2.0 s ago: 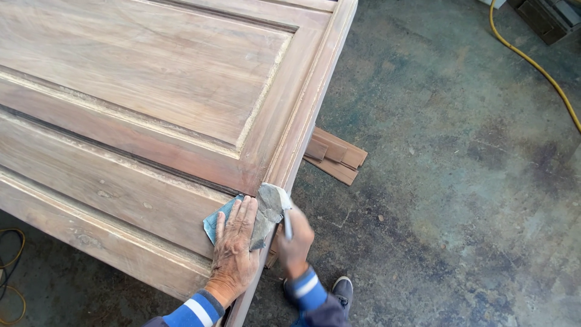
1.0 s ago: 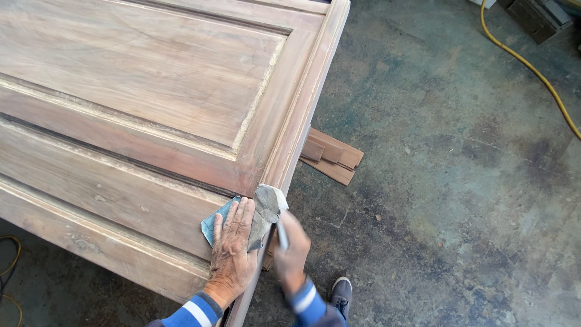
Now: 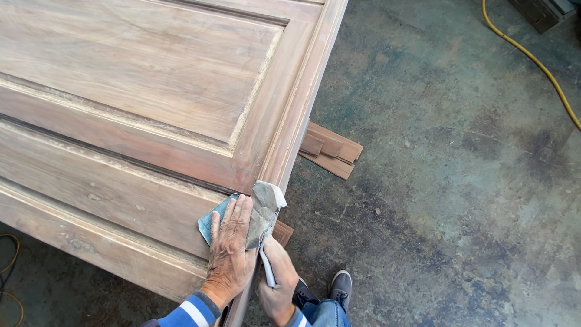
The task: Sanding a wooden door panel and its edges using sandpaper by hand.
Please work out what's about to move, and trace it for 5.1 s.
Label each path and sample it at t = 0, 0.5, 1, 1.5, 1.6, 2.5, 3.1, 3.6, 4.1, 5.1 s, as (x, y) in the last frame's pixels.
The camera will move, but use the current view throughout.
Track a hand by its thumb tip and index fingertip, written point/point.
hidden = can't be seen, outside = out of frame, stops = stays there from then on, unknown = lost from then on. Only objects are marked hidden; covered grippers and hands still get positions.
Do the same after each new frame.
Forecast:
large blue-grey sandpaper sheet: (250, 213) (249, 213) (249, 214) (250, 215) (250, 215) (252, 212) (272, 182) (290, 161) (290, 170) (292, 182)
small folded grey sandpaper pad: (267, 267) (271, 251) (282, 224) (286, 208) (291, 192) (280, 228) (307, 148) (325, 116) (330, 110) (349, 59)
left hand: (259, 236)/(247, 199) (257, 237)/(245, 198) (256, 238)/(246, 199) (257, 238)/(247, 201) (256, 239)/(247, 201) (259, 234)/(248, 198) (267, 201)/(260, 164) (284, 175)/(283, 150) (282, 174)/(281, 161) (284, 186)/(282, 177)
right hand: (269, 251)/(269, 231) (269, 242)/(270, 222) (284, 218)/(280, 204) (289, 211)/(288, 190) (288, 200)/(292, 176) (277, 218)/(277, 205) (309, 151)/(304, 135) (315, 118)/(324, 96) (330, 111)/(328, 91) (349, 64)/(347, 44)

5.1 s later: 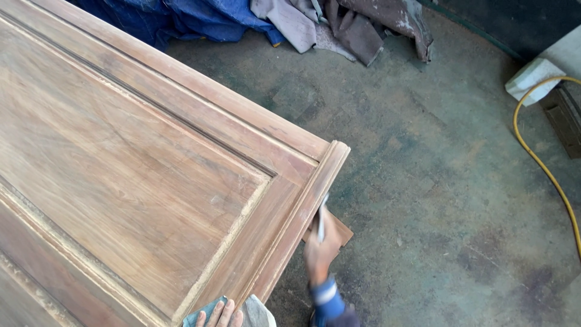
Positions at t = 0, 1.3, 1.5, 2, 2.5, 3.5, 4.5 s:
large blue-grey sandpaper sheet: (247, 314) (248, 313) (246, 314) (243, 321) outside outside outside
small folded grey sandpaper pad: (321, 218) (331, 195) (349, 158) (296, 273) outside outside outside
left hand: (238, 315)/(237, 310) (240, 317)/(240, 305) (239, 325)/(241, 303) outside/(244, 310) outside outside outside
right hand: (321, 221)/(323, 201) (329, 203)/(331, 183) (345, 161)/(340, 154) (293, 274)/(293, 258) outside outside outside

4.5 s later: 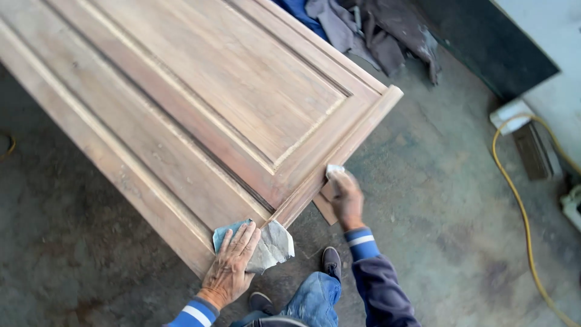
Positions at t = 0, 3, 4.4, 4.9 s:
large blue-grey sandpaper sheet: (261, 243) (431, 158) (253, 301) (209, 295)
small folded grey sandpaper pad: (335, 173) (459, 131) hidden hidden
left hand: (253, 271)/(259, 228) (434, 164)/(428, 159) (263, 298)/(230, 316) (231, 284)/(208, 289)
right hand: (334, 187)/(332, 172) (448, 138)/(446, 135) unknown

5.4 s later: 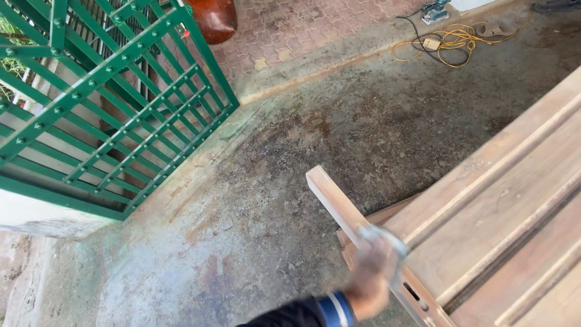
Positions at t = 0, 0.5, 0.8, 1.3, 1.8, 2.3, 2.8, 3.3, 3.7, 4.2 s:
large blue-grey sandpaper sheet: (385, 247) outside outside outside (410, 306) (425, 294) (422, 289) outside outside outside
left hand: (380, 245)/(384, 244) outside outside outside outside/(423, 313) (413, 311)/(441, 295) (413, 306)/(437, 285) outside/(434, 316) outside outside

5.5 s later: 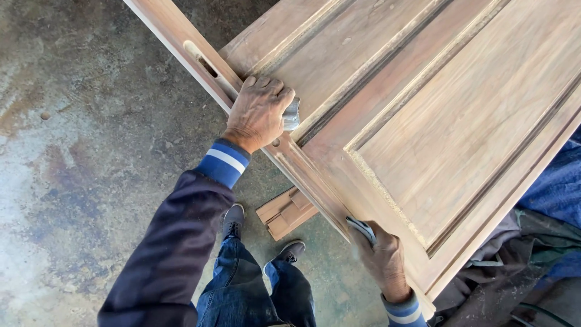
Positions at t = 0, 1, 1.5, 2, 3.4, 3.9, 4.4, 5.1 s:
large blue-grey sandpaper sheet: (361, 230) (336, 217) (334, 215) (343, 223) (390, 279) outside (409, 250) (330, 160)
small folded grey sandpaper pad: (290, 114) (292, 111) (293, 114) (292, 113) (301, 127) (298, 129) (296, 90) (291, 82)
left hand: (281, 112)/(287, 96) (283, 115)/(289, 87) (284, 116)/(290, 90) (284, 116)/(291, 93) (292, 127)/(303, 112) (285, 126)/(297, 117) (289, 97)/(300, 77) (282, 85)/(294, 61)
right hand: (355, 230)/(359, 227) (335, 209)/(334, 212) (335, 212)/(327, 207) (345, 222)/(336, 213) (390, 289)/(385, 270) outside (413, 253)/(414, 253) (340, 170)/(337, 163)

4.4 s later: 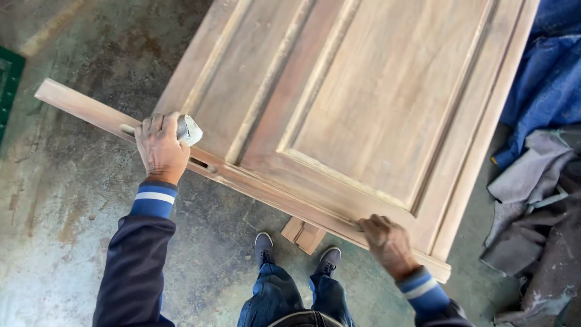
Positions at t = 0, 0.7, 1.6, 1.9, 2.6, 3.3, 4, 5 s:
large blue-grey sandpaper sheet: (361, 225) (244, 176) (249, 182) (239, 177) (326, 221) (385, 244) (469, 297) (340, 214)
small folded grey sandpaper pad: (188, 130) (183, 124) (181, 126) (181, 127) (255, 167) (278, 179) (276, 185) (208, 136)
left hand: (186, 138)/(185, 118) (177, 130)/(176, 107) (177, 134)/(175, 109) (177, 133)/(177, 112) (242, 170)/(248, 149) (272, 183)/(276, 166) (268, 184)/(274, 168) (202, 142)/(199, 121)
right hand: (365, 227)/(367, 226) (257, 181)/(249, 177) (251, 186)/(250, 184) (250, 185)/(241, 176) (340, 235)/(330, 218) (383, 254)/(380, 242) (474, 302)/(465, 294) (346, 221)/(341, 211)

